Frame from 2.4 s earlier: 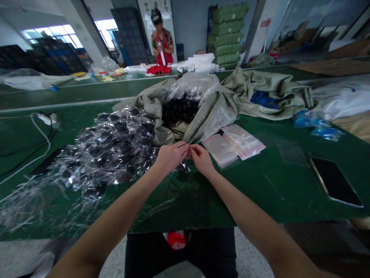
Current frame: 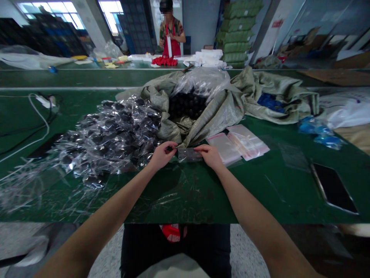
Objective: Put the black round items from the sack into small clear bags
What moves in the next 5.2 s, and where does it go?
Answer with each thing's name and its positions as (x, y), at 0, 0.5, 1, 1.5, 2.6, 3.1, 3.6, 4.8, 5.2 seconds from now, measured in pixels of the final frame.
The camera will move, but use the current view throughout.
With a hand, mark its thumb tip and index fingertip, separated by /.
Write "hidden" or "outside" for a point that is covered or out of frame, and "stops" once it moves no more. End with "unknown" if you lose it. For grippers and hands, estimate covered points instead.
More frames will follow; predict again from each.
clear bag with black round item: (188, 155) (189, 155) (188, 155) (188, 155) (151, 113) hidden hidden hidden hidden
small clear bag: hidden hidden hidden hidden hidden hidden (219, 140) (206, 140) (200, 134)
left hand: (177, 149)/(178, 147) (183, 159)/(181, 160) (182, 158)/(179, 159) (183, 158)/(181, 158) (154, 109)/(146, 109) unknown
right hand: (200, 151)/(194, 150) (200, 152)/(193, 150) (195, 155)/(193, 149) (192, 161)/(190, 149) (216, 147)/(215, 148) (220, 146)/(218, 147) (216, 146)/(217, 147) (211, 139)/(214, 134) (206, 138)/(205, 136)

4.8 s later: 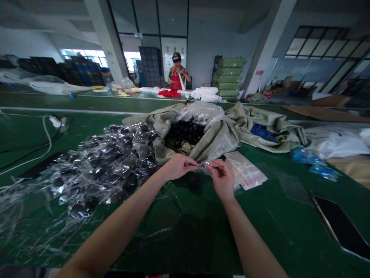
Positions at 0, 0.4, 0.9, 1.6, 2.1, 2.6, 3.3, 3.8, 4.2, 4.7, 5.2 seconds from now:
small clear bag: (203, 168) (198, 161) (183, 143) (181, 145) (184, 147) (179, 146) (181, 147) (182, 151) (184, 150) stops
black round item: (195, 181) (195, 181) (195, 181) (195, 181) (195, 181) (195, 181) (185, 149) (187, 157) (186, 152) stops
left hand: (197, 168)/(198, 167) (193, 160)/(192, 159) (186, 150)/(185, 151) (179, 150)/(177, 153) (180, 150)/(178, 154) (172, 147)/(170, 151) (179, 154)/(177, 154) (180, 152)/(178, 155) (181, 152)/(180, 155) (181, 151)/(181, 154) (178, 150)/(179, 153)
right hand: (208, 167)/(211, 162) (203, 166)/(203, 163) (189, 147)/(187, 148) (190, 151)/(192, 157) (191, 150)/(195, 158) (185, 155)/(190, 164) (186, 151)/(184, 151) (185, 163)/(185, 152) (186, 158)/(187, 149) (186, 157)/(187, 149) (192, 145)/(187, 143)

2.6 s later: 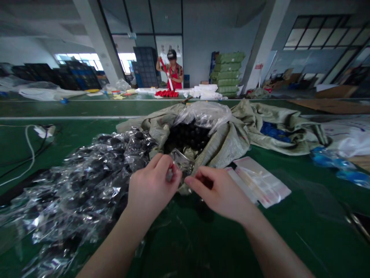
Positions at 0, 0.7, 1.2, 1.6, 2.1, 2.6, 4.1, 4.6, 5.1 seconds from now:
small clear bag: (182, 165) (183, 160) (186, 166) (187, 164) (189, 163) (190, 165) (192, 177) (196, 183) (199, 182)
black round item: (201, 207) (191, 169) (192, 173) (191, 167) (192, 167) (189, 170) (193, 189) (195, 196) (198, 197)
left hand: (172, 166)/(170, 172) (182, 170)/(180, 169) (183, 168)/(181, 171) (184, 167)/(183, 171) (184, 166)/(184, 170) (181, 166)/(181, 169) (183, 180)/(185, 186) (186, 182)/(187, 190) (194, 189)/(192, 199)
right hand: (191, 179)/(198, 191) (192, 173)/(189, 169) (190, 181)/(188, 166) (190, 174)/(191, 162) (191, 174)/(191, 162) (198, 158)/(192, 156) (203, 175)/(193, 158) (206, 178)/(193, 164) (206, 181)/(194, 168)

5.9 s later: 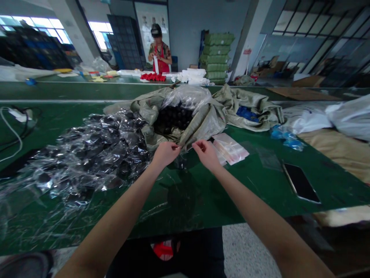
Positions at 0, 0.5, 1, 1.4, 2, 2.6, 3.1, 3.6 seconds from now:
left hand: (181, 147)/(179, 151) (180, 147)/(178, 152) (175, 145)/(175, 154) (175, 144)/(174, 155) (173, 143)/(172, 154) (186, 153)/(187, 152) (188, 150)/(184, 150) (189, 151)/(189, 149)
right hand: (191, 144)/(193, 147) (180, 156)/(180, 156) (190, 153)/(189, 155) (188, 151)/(188, 151) (187, 152)/(185, 153) stops

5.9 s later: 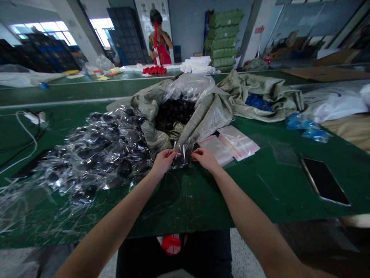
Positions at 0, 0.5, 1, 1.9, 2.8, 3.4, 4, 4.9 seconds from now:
left hand: (179, 152)/(179, 155) (177, 153)/(176, 156) (176, 150)/(176, 149) (178, 156)/(175, 161) unknown
right hand: (192, 154)/(192, 155) (190, 151)/(191, 151) (191, 152)/(191, 151) (192, 152)/(191, 149) (191, 157)/(194, 147) (189, 161)/(190, 151) (185, 163)/(186, 157) (203, 149)/(204, 147)

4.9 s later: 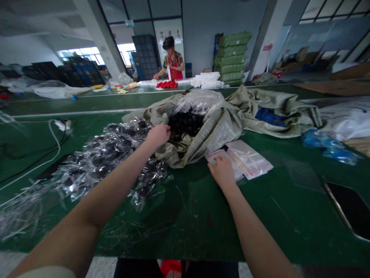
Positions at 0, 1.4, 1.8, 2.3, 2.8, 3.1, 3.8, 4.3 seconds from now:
small clear bag: (223, 162) (200, 160) (192, 150) (182, 145) (179, 142) (176, 139) (183, 146) (179, 140)
left hand: (168, 134)/(166, 132) (185, 159)/(189, 158) (180, 146)/(180, 148) (182, 148)/(184, 149) (179, 143)/(177, 143) (178, 143)/(178, 143) (179, 147)/(181, 148) (180, 144)/(180, 148)
right hand: (210, 165)/(212, 163) (195, 152)/(196, 155) (194, 132)/(198, 132) (178, 139)/(179, 143) (181, 142)/(177, 143) (180, 143)/(178, 143) (185, 145)/(187, 146) (185, 143)/(186, 147)

